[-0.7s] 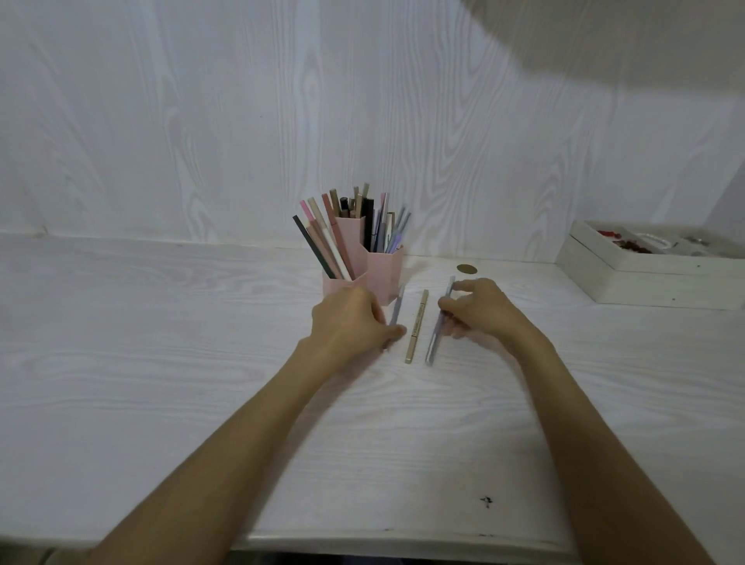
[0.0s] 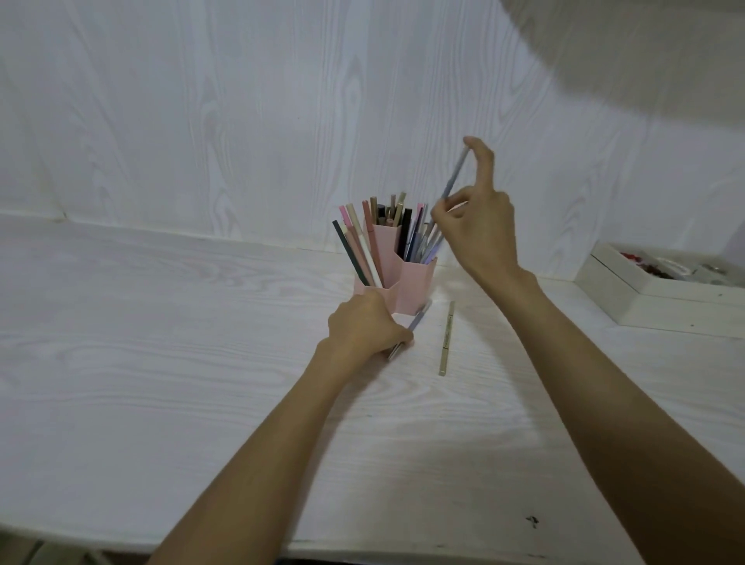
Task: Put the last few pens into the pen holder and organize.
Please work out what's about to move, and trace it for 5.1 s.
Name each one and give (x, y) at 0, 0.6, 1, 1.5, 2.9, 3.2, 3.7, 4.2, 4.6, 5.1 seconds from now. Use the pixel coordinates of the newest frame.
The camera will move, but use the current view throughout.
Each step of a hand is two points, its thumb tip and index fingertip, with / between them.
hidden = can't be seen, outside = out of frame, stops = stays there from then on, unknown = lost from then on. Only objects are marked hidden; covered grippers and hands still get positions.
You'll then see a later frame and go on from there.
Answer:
light blue pen: (443, 198) (430, 237) (430, 237) hidden hidden hidden hidden hidden hidden hidden
lavender-gray pen: (410, 330) (411, 334) (410, 338) (365, 186) (379, 250) (365, 251) (370, 251) (370, 251) (370, 251) hidden
gold pen: (447, 338) (447, 338) (447, 338) (471, 352) (467, 350) (465, 348) (471, 298) (424, 206) (416, 234) (416, 234)
left hand: (412, 335)/(388, 324) (414, 341)/(392, 333) (415, 352)/(391, 340) (386, 215)/(382, 220) (370, 249)/(369, 259) (366, 260)/(352, 265) (375, 265)/(359, 285) (364, 288)/(357, 285) (360, 288)/(352, 277) (397, 315)/(362, 291)
right hand: (440, 202)/(471, 134) (455, 214)/(457, 180) (443, 316)/(463, 301) (452, 319)/(460, 299) (455, 318)/(460, 301) (455, 317)/(463, 300) (496, 282)/(506, 268) (425, 195)/(434, 156) (434, 190)/(427, 173) (398, 301)/(414, 271)

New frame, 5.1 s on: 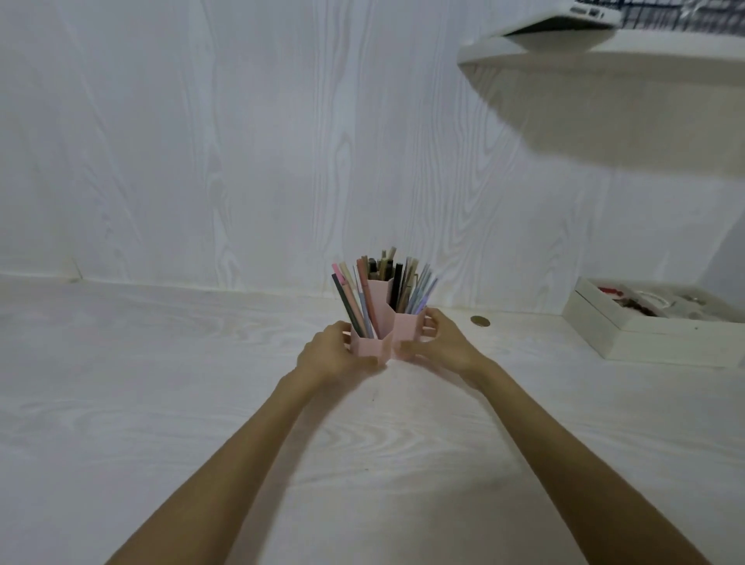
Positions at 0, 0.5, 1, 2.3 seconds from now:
pink pen holder: (385, 326) (409, 309) (531, 307) (562, 312)
left hand: (392, 363)/(359, 339) (403, 337)/(383, 320) (513, 330)/(491, 311) (544, 323)/(532, 310)
right hand: (392, 349)/(407, 318) (420, 315)/(436, 298) (542, 313)/(560, 306) (591, 307)/(608, 304)

